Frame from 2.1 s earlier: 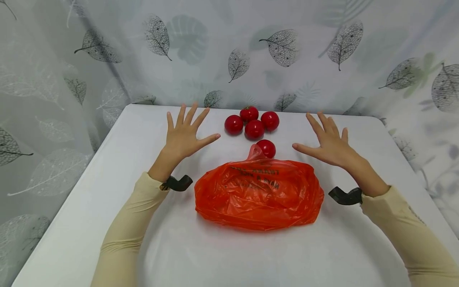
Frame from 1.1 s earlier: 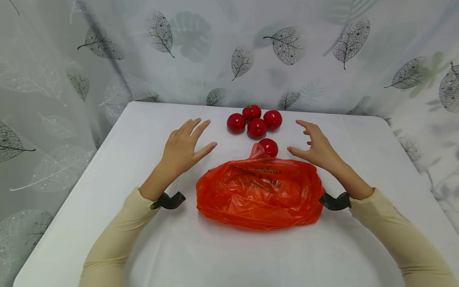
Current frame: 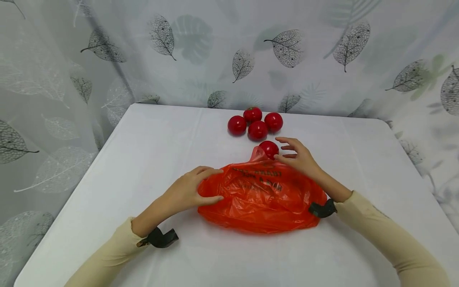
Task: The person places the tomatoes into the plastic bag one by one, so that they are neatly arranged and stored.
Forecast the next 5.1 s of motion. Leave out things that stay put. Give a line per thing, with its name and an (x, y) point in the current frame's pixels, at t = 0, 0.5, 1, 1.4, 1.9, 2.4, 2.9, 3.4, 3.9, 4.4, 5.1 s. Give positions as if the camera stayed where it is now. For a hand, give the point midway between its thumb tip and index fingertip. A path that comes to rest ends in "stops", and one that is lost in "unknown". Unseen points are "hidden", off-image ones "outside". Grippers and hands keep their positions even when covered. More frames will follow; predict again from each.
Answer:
red tomato: (269, 150) (268, 151) (268, 151) (268, 151) (268, 150) (270, 146) (272, 148) (269, 154) (262, 166) (253, 177) (243, 193)
left hand: (224, 185) (222, 195) stops
right hand: (278, 147) (274, 150) (273, 151) (272, 151) (274, 150) (276, 146) (279, 147) (277, 152) (269, 164) (259, 177) (247, 192)

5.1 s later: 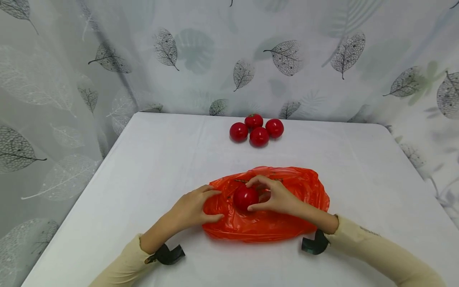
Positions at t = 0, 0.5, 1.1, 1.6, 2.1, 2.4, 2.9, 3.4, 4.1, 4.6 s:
right hand: (249, 196) (250, 197) (252, 190) (259, 171) (271, 149) (278, 140) (282, 131) (279, 125) stops

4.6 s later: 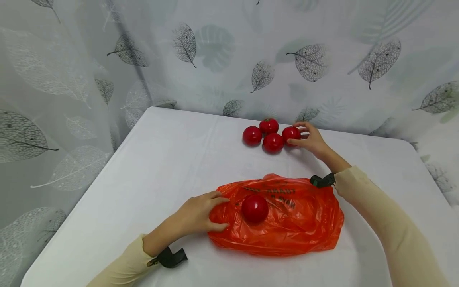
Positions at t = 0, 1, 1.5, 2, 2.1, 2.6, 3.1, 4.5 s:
red tomato: (291, 136) (294, 143) (291, 151) (289, 164) (287, 167) (285, 184) (281, 195) (278, 200)
right hand: (294, 132) (297, 139) (294, 148) (291, 162) (291, 164) (288, 182) (285, 193) (281, 193)

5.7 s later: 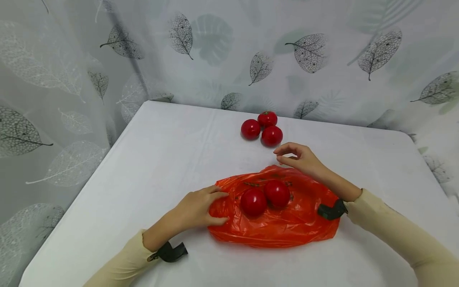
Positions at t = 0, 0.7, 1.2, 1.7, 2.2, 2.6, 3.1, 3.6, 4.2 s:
red tomato: (272, 136) (272, 136) (271, 137) (271, 137) (272, 137) (272, 137) (273, 138) (274, 141) (281, 151)
right hand: (279, 156) (281, 137) (277, 132) (277, 132) (274, 132) (275, 132) (276, 134) (279, 137) (287, 146)

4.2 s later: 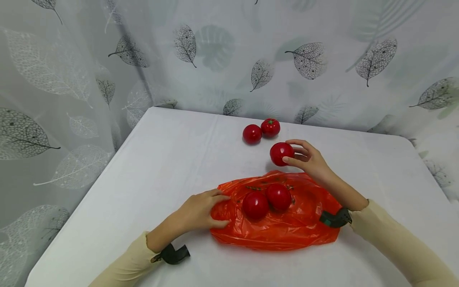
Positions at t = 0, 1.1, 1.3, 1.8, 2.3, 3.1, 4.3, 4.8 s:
red tomato: (282, 154) (298, 183) (299, 187) (298, 195) stops
right hand: (288, 149) (306, 180) (307, 184) (308, 190) (304, 187) (300, 168) (292, 128) (279, 123)

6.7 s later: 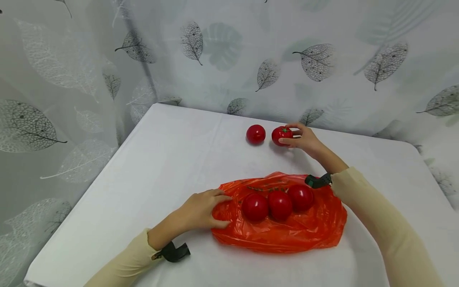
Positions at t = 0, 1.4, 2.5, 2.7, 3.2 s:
red tomato with green stem: (282, 136) (299, 170) (315, 219) (310, 221) (308, 220)
right hand: (285, 132) (303, 167) (318, 218) (313, 221) (310, 220)

